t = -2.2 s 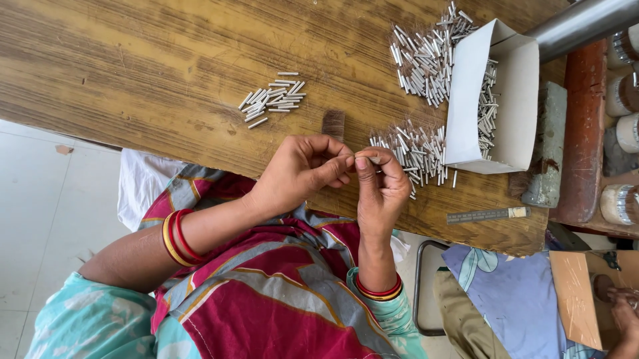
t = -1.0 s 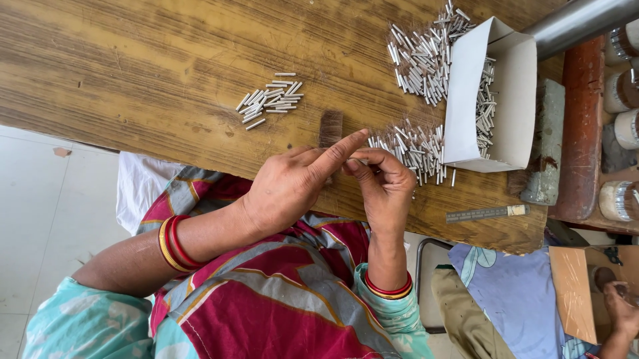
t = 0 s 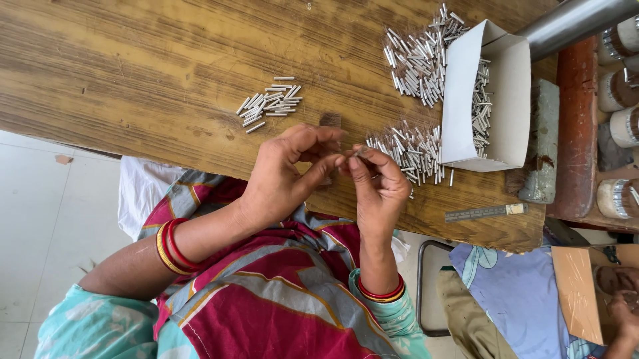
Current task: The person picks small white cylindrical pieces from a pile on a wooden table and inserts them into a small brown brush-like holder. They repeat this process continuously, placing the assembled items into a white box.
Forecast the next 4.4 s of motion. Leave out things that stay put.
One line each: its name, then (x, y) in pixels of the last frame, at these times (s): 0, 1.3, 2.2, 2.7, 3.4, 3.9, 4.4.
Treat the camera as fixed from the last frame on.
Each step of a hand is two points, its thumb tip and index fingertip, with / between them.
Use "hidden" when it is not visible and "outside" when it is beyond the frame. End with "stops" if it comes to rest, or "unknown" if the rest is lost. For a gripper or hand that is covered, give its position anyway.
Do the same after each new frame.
left hand: (338, 163)/(342, 132) (340, 168)/(348, 161) (301, 169)/(311, 144) (327, 196)/(337, 142) (342, 191)/(343, 125) (269, 144)/(296, 107) (265, 163)/(269, 110)
right hand: (353, 160)/(358, 149) (355, 172)/(369, 158) (319, 185)/(326, 176) (360, 200)/(343, 171) (378, 184)/(380, 155) (395, 156)/(368, 109) (421, 174)/(395, 119)

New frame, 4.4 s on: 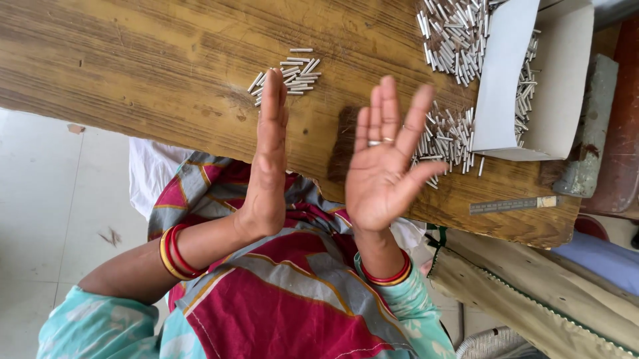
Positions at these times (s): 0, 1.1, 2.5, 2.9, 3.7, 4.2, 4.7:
small silver-white metal tube: (298, 59) (298, 59) (298, 59) (298, 59) (298, 59) (298, 59) (331, 94)
small tuft of brown bristles: hidden hidden (353, 149) (362, 149) (364, 145) (370, 148) (388, 135)
left hand: (268, 151)/(273, 82) (340, 140)/(345, 115) (336, 167)/(351, 147) (344, 147)/(351, 148) (351, 141)/(357, 147) (351, 144)/(356, 149) (299, 43)/(299, 41)
right hand: (450, 162)/(423, 93) (374, 145)/(379, 116) (351, 160)/(354, 147) (357, 165)/(363, 135) (373, 147)/(374, 142) (363, 153)/(369, 143) (390, 137)/(387, 130)

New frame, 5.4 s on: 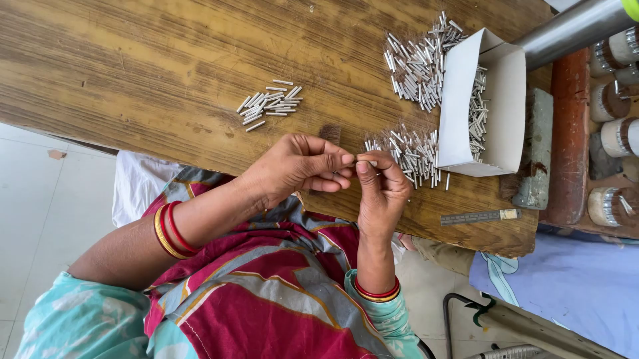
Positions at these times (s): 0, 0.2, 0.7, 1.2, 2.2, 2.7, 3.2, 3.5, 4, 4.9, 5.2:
small silver-white metal tube: (354, 161) (353, 162) (347, 159) (351, 163) (357, 167) (357, 163) (355, 168) (363, 166) (378, 159) hidden hidden
small tuft of brown bristles: (366, 163) (365, 163) (369, 159) (367, 161) (366, 168) (364, 159) (360, 166) (367, 165) (383, 161) hidden hidden
left hand: (340, 156)/(350, 162) (340, 159)/(348, 163) (339, 169)/(353, 144) (331, 173)/(359, 127) (328, 183)/(364, 133) (337, 171)/(351, 128) (339, 167)/(345, 158) (339, 167)/(363, 148) (333, 188)/(362, 138) (328, 171)/(333, 148) (318, 183)/(328, 174)
right hand: (361, 163)/(363, 160) (358, 163)/(360, 160) (366, 161)/(365, 158) (360, 162)/(359, 158) (356, 172)/(368, 148) (358, 166)/(359, 155) (352, 172)/(366, 162) (359, 170)/(376, 160) (376, 166)/(394, 159) (358, 166)/(362, 145) (337, 181)/(342, 164)

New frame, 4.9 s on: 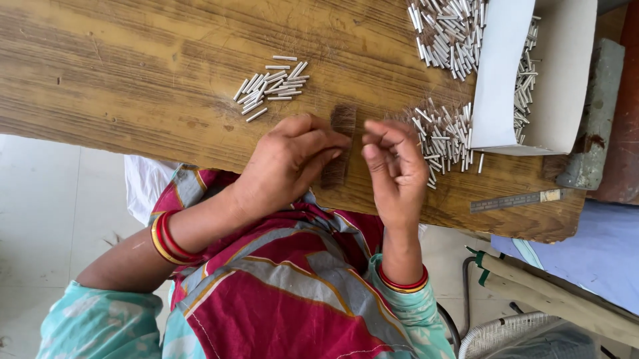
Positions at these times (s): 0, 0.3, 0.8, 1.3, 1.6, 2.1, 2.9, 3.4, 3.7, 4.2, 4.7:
small silver-white metal tube: (285, 58) (285, 58) (285, 58) (285, 58) (285, 58) (285, 58) (285, 58) (314, 70) (331, 77) (371, 149) (369, 152)
small tuft of brown bristles: hidden hidden (348, 151) (352, 151) (360, 152) (360, 153) (367, 154) (379, 144) (387, 143) stops
left hand: (336, 154)/(343, 126) (326, 165)/(338, 154) (332, 167)/(338, 153) (337, 169)/(347, 147) (344, 153)/(347, 153) (345, 152)/(354, 155) (347, 146)/(353, 153) (283, 50)/(293, 44) (324, 85)/(336, 70) (361, 145)/(367, 146) (346, 158)/(382, 106)
right hand: (372, 147)/(377, 120) (348, 162)/(353, 143) (349, 163)/(352, 145) (351, 160)/(353, 146) (358, 165)/(369, 128) (360, 159)/(363, 147) (357, 159)/(364, 140) (374, 145)/(375, 142) (386, 146)/(385, 142) stops

